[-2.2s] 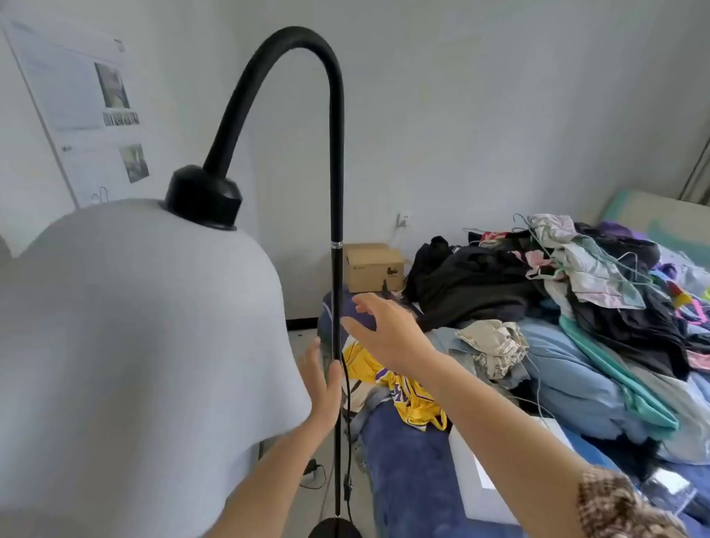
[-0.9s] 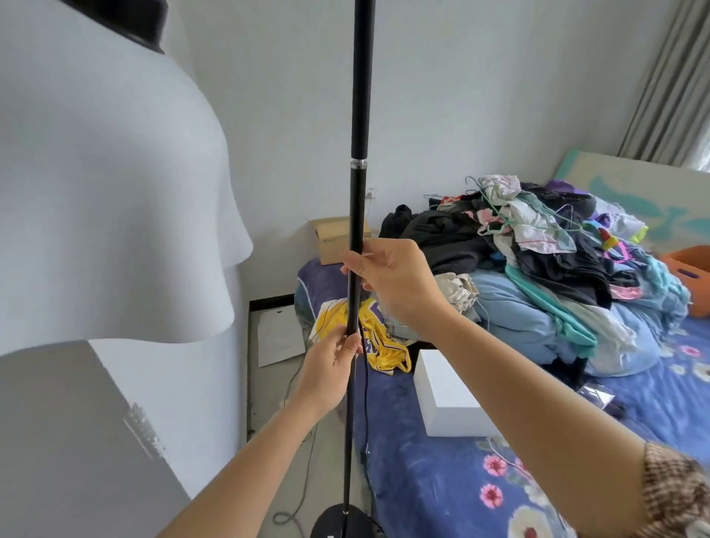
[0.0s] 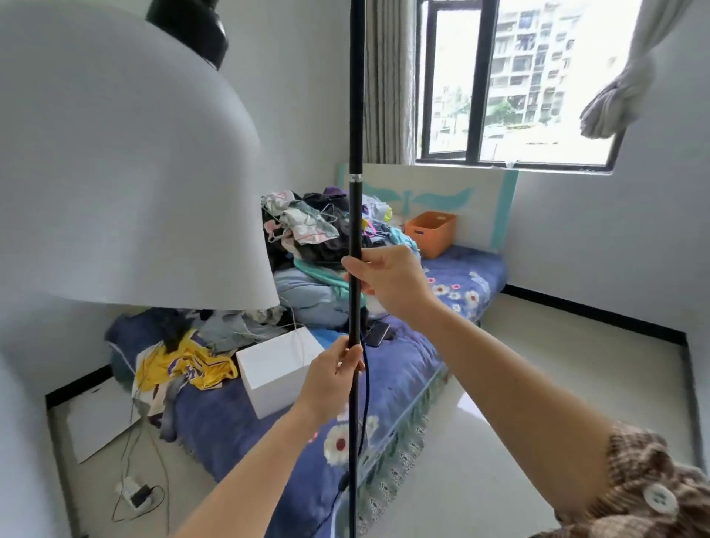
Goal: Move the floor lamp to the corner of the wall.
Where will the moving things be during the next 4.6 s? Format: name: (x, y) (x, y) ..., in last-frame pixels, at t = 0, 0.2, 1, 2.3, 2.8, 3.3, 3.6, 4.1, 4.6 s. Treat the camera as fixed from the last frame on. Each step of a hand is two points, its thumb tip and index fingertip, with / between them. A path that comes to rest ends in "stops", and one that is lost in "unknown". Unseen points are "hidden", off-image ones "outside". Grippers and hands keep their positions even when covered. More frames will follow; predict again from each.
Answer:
black floor lamp with white shade: (355, 305) (427, 294) (629, 220) (700, 162) (707, 155) (707, 158) outside outside outside
black power cord with switch and plug: (349, 475) (406, 464) (593, 329) (683, 219) (690, 200) (694, 194) (699, 193) outside outside
left hand: (358, 344)/(360, 364) (428, 329)/(430, 346) (618, 252)/(624, 257) (693, 179)/(696, 184) (700, 170)/(702, 175) (700, 172)/(703, 175) (706, 174)/(707, 178) outside outside
right hand: (346, 258)/(348, 276) (420, 245)/(421, 260) (632, 187)/(628, 194) (702, 141)/(701, 144) (709, 136)/(708, 140) (708, 141)/(708, 145) outside outside outside

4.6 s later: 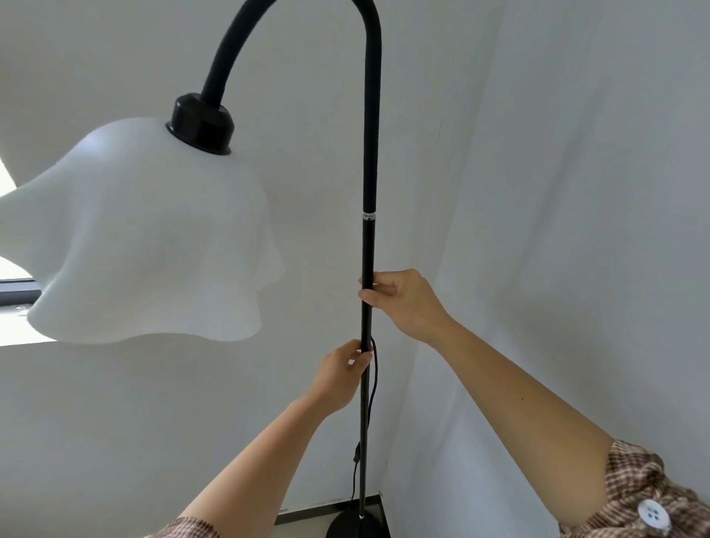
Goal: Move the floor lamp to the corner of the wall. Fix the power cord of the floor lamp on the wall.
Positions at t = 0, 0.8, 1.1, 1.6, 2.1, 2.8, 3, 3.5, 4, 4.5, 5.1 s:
black power cord with switch and plug: (357, 455) (361, 463) (366, 456) (417, 412) (447, 493) (428, 532) outside outside outside outside outside
left hand: (366, 350)/(374, 351) (362, 363)/(369, 354) (372, 367)/(375, 364) (365, 382)/(363, 397) (437, 446)/(444, 471) (385, 420)/(394, 440) (406, 471)/(413, 493) (425, 515)/(427, 502) outside outside outside
right hand: (361, 292)/(354, 285) (406, 366)/(391, 350) (376, 395)/(373, 407) (432, 335)/(428, 355) (434, 353)/(423, 356) (439, 526)/outside outside outside outside outside outside

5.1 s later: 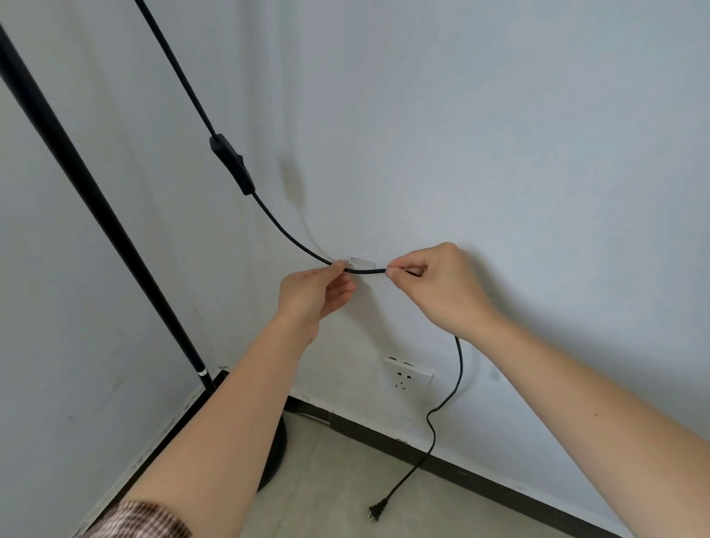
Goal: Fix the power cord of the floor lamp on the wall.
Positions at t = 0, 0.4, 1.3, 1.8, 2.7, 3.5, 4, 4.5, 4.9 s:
black power cord with switch and plug: (366, 272) (368, 264) (397, 279) (426, 290) (449, 296) (459, 287) (479, 296) (490, 300) (485, 302)
left hand: (346, 264)/(346, 272) (331, 255)/(333, 259) (393, 273)/(393, 280) (394, 272)/(395, 284) (459, 299)/(465, 304) (466, 287)/(468, 306) (524, 319)/(520, 329) (518, 322)/(517, 330) (507, 383)/(507, 371)
right hand: (394, 266)/(387, 276) (409, 263)/(395, 260) (423, 299)/(409, 285) (502, 326)/(511, 345) (540, 297)/(538, 308) (539, 341)/(523, 332) (527, 358)/(535, 362) (522, 435)/(514, 437) (508, 426)/(501, 421)

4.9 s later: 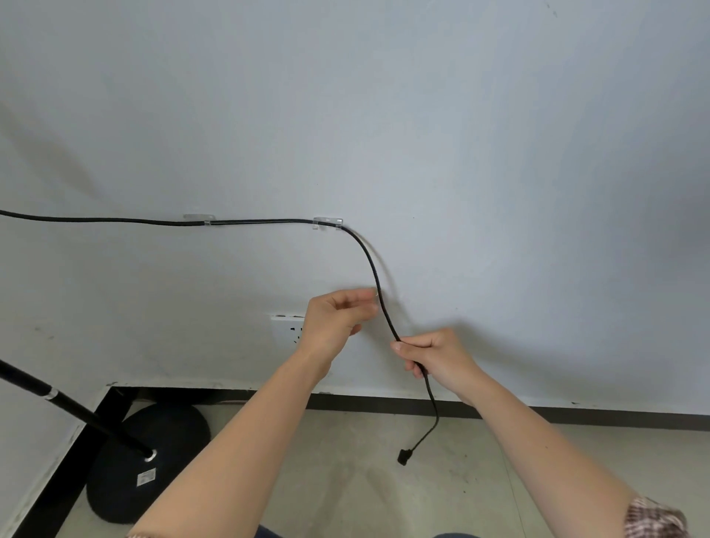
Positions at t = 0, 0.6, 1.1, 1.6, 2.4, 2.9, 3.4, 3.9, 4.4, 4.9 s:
black power cord with switch and plug: (353, 235) (354, 241) (360, 243) (361, 243) (362, 226) (369, 227) (390, 233) (396, 279) (400, 291) (401, 292)
left hand: (378, 305)/(377, 295) (372, 294)/(366, 297) (368, 292)/(374, 291) (349, 315)/(358, 313) (370, 418)/(369, 419) (341, 409)/(336, 406) (318, 392)/(315, 394) (297, 383)/(295, 385) (302, 378)/(300, 377) (307, 377)/(303, 376)
right hand: (392, 345)/(389, 343) (399, 336)/(395, 339) (394, 331)/(390, 333) (373, 329)/(374, 334) (366, 331)/(364, 337) (347, 371)/(353, 383) (351, 380)/(352, 389) (356, 379)/(359, 385) (339, 375)/(339, 375) (338, 371)/(339, 374)

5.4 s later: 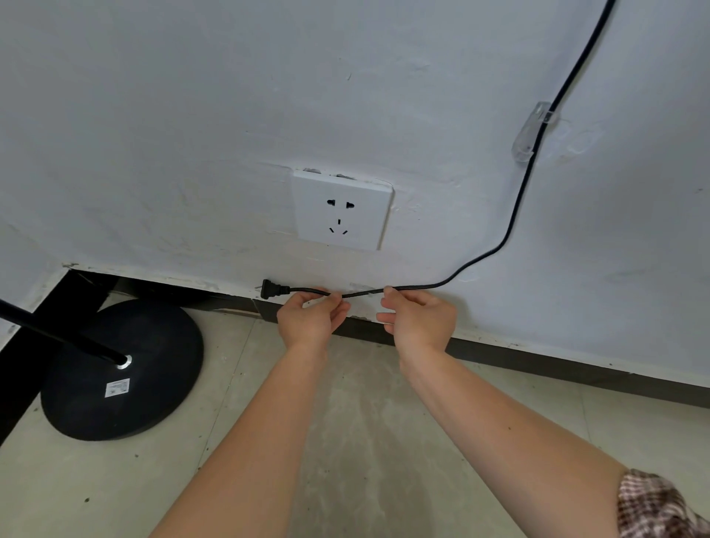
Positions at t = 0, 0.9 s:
left hand: (339, 293)/(330, 296) (349, 283)/(355, 291)
right hand: (389, 288)/(387, 294) (400, 296)/(401, 305)

